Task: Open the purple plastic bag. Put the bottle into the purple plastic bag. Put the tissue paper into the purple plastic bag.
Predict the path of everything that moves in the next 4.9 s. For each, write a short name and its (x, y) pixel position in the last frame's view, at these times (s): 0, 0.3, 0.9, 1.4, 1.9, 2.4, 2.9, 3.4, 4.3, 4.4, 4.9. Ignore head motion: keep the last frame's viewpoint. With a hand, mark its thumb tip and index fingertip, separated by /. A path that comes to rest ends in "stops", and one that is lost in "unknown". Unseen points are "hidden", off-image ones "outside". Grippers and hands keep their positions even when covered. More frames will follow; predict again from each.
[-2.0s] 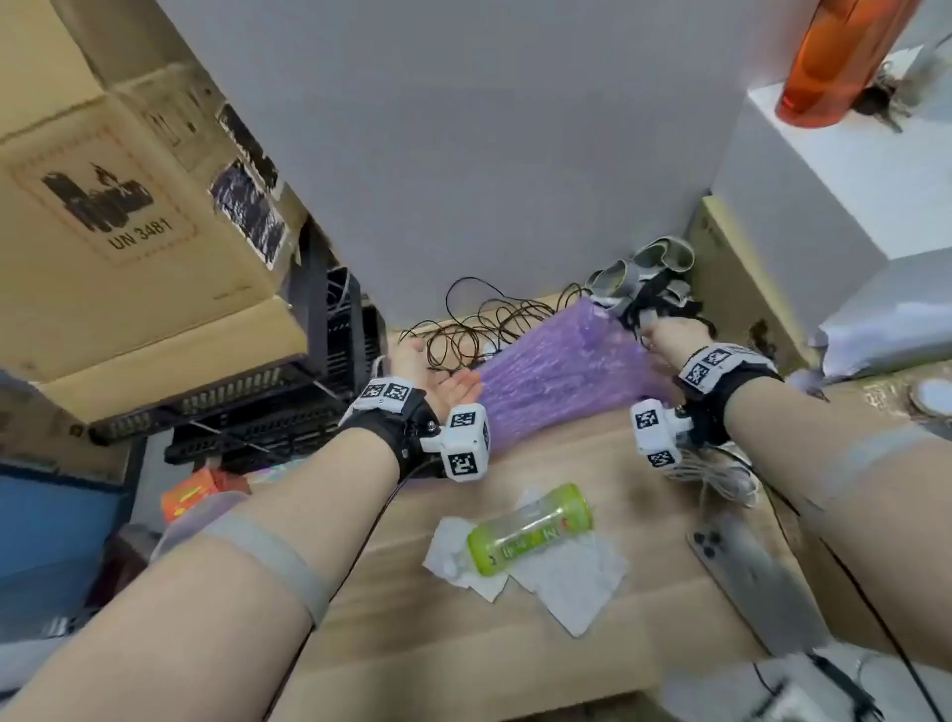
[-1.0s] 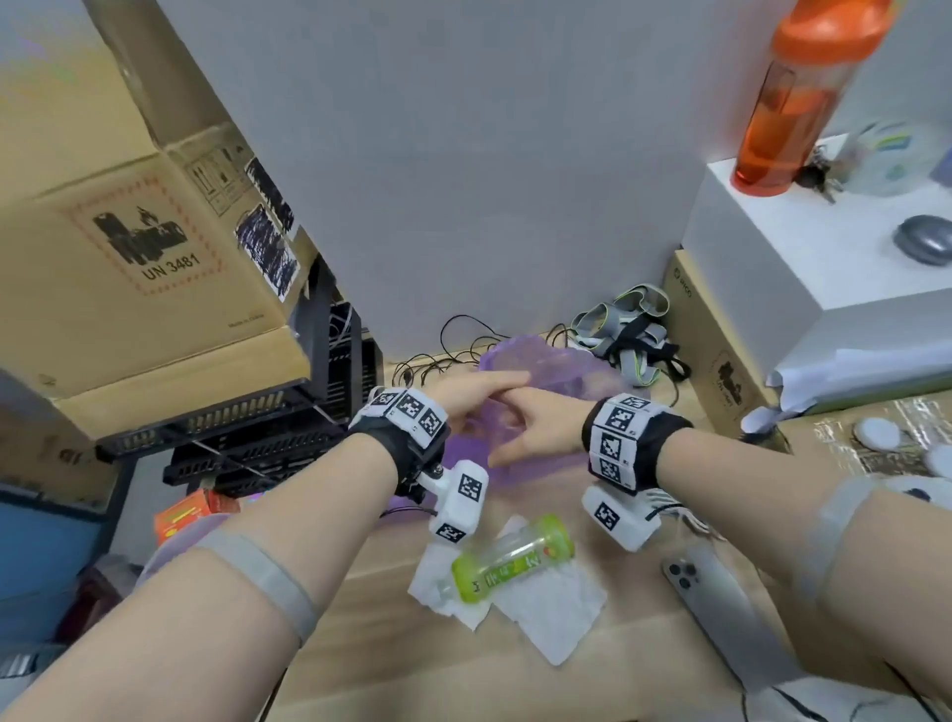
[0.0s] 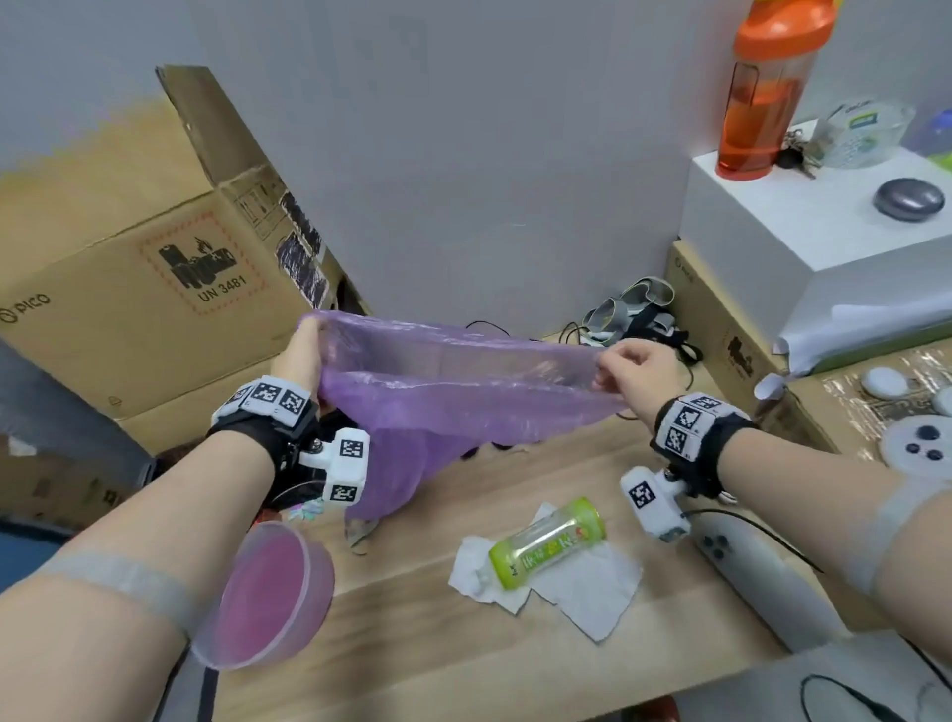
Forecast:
purple plastic bag: (439, 399) (475, 412) (504, 456) (511, 452) (520, 449) (486, 441) (478, 447) (485, 477) (480, 461) stops
clear bottle with green label: (546, 543) (546, 543) (529, 550) (565, 525) (564, 432) (498, 422) hidden hidden hidden hidden hidden
large white tissue: (589, 585) (589, 585) (589, 585) (584, 574) (601, 486) (481, 394) hidden hidden hidden hidden hidden
small white tissue: (483, 575) (483, 575) (483, 575) (483, 575) (483, 575) (483, 575) (483, 575) (548, 602) (516, 419) hidden hidden
left hand: (328, 314)/(342, 335) (392, 322)/(401, 355) (428, 399)/(435, 418) (434, 376)/(442, 407) (495, 365)/(499, 387) (459, 363)/(470, 384) (408, 350)/(424, 363) (421, 376)/(428, 397) (507, 375)/(493, 419) (519, 397)/(495, 433) (476, 352)/(480, 373)
right hand: (601, 362)/(601, 373) (562, 473)/(585, 472) (593, 574)/(548, 523) (603, 562)/(577, 519) (589, 461)/(587, 430) (499, 402)/(506, 426) (529, 538)/(536, 533) (564, 601)/(575, 590) (521, 423)/(513, 419) (524, 415)/(519, 406) (536, 443)/(542, 444)

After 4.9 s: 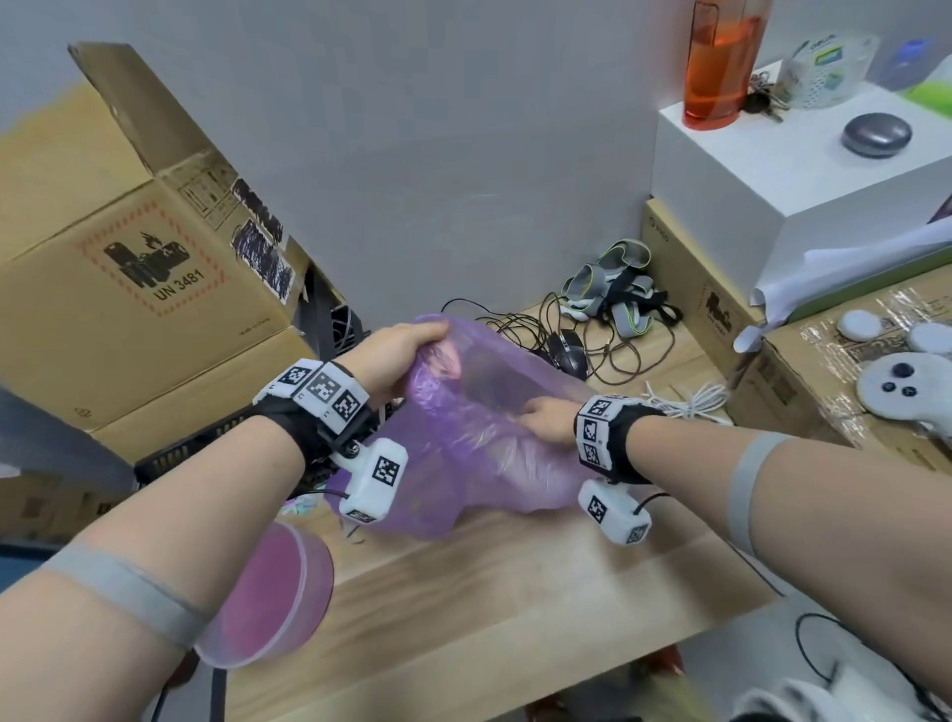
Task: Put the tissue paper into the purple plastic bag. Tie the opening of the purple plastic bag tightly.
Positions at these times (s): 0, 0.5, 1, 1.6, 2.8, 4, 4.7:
purple plastic bag: (469, 439) (428, 399) (415, 361) (427, 366) (445, 354) (497, 310) (484, 300)
clear bottle with green label: hidden hidden hidden hidden hidden (535, 464) (509, 486)
left hand: (449, 329)/(454, 350) (304, 250)/(319, 265) (281, 256)/(296, 280) (411, 223)/(411, 251) (453, 204)/(462, 241) (509, 319)/(490, 260) (520, 340)/(509, 307)
right hand: (520, 415)/(527, 416) (617, 424)/(623, 414) (502, 256)/(486, 266) (395, 294)/(380, 268) (439, 406)/(419, 309) (464, 260)/(458, 262) (437, 268)/(454, 262)

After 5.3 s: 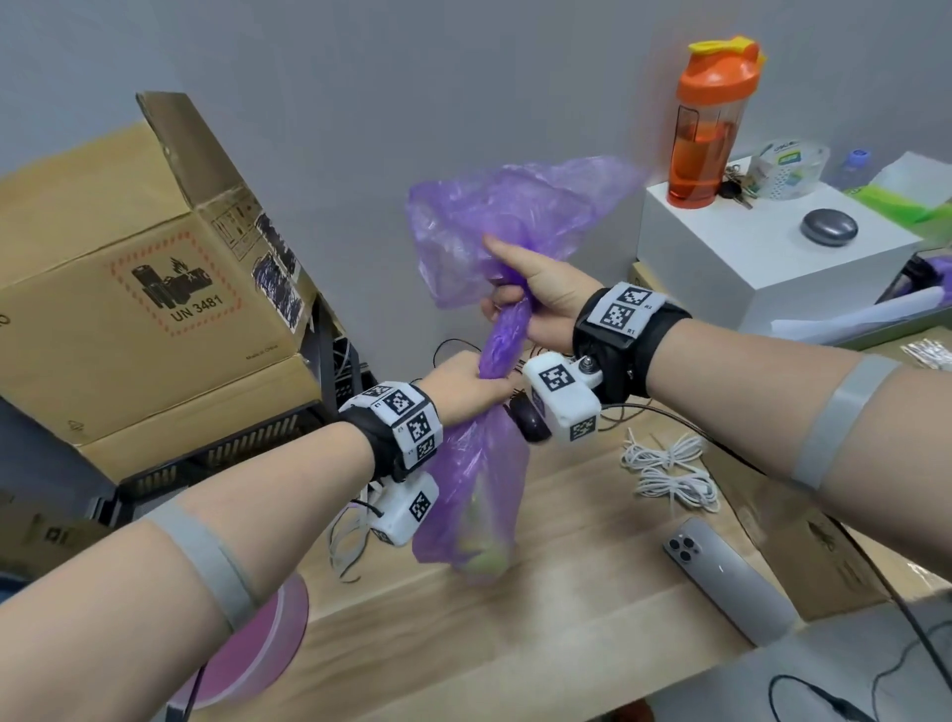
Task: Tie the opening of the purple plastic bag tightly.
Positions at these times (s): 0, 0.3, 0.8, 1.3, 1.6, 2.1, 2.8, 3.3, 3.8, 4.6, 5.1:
purple plastic bag: (491, 402) (485, 435) (472, 417) (605, 329) (508, 454) (507, 413) (510, 405) (511, 406) (507, 399) (514, 411) (519, 428)
clear bottle with green label: (482, 539) (510, 503) (492, 458) (681, 334) (512, 511) (520, 435) (538, 423) (533, 428) hidden hidden hidden
left hand: (527, 382)/(502, 398) (472, 385)/(464, 400) (441, 365)/(431, 376) (552, 292)/(562, 308) (515, 341)/(512, 350) (513, 345)/(500, 352) (497, 367)/(495, 376) (511, 368)/(511, 372) (505, 365)/(502, 374) (502, 376)/(491, 382) (508, 381)/(510, 393)
right hand: (480, 246)/(492, 258) (511, 262)/(521, 264) (556, 301)/(552, 307) (498, 391)/(487, 395) (528, 371)/(538, 367) (521, 353)/(517, 348) (531, 375)/(524, 375) (509, 368)/(516, 355) (508, 372)/(503, 357) (517, 390)/(504, 354) (517, 375)/(500, 355)

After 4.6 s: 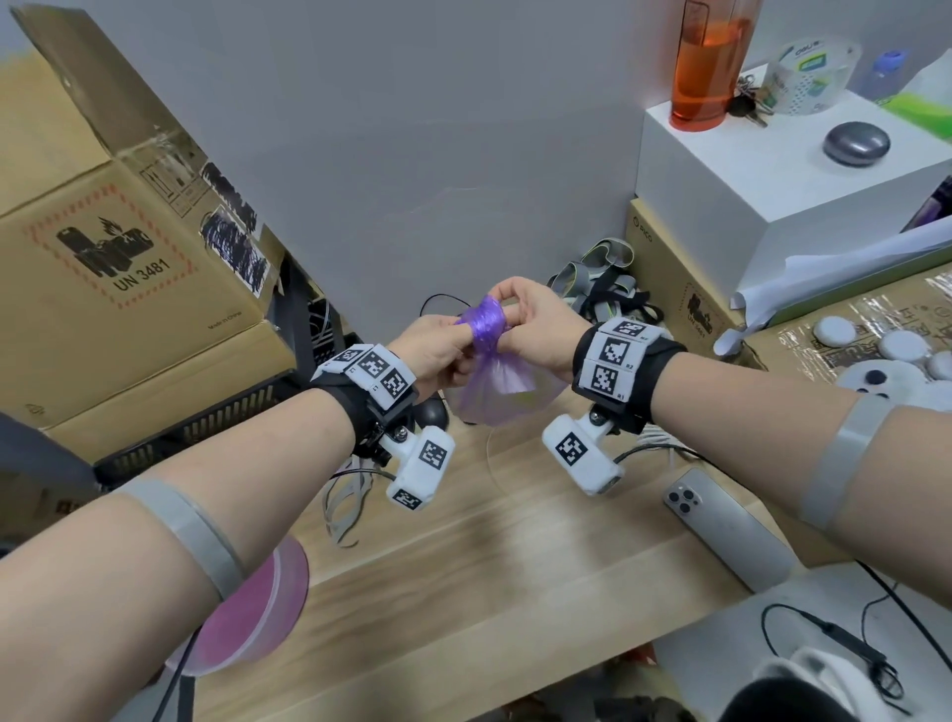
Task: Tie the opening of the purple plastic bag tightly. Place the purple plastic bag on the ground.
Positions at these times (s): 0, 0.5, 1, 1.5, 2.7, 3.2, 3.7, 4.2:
purple plastic bag: (501, 372) (507, 390) (526, 405) (514, 442) outside outside outside outside
left hand: (487, 334)/(474, 341) (493, 339)/(495, 352) (480, 340)/(484, 351) (456, 355)/(464, 361) outside outside outside outside
right hand: (504, 349)/(487, 310) (503, 332)/(484, 311) (496, 376)/(510, 360) (481, 416)/(488, 409) outside outside outside outside

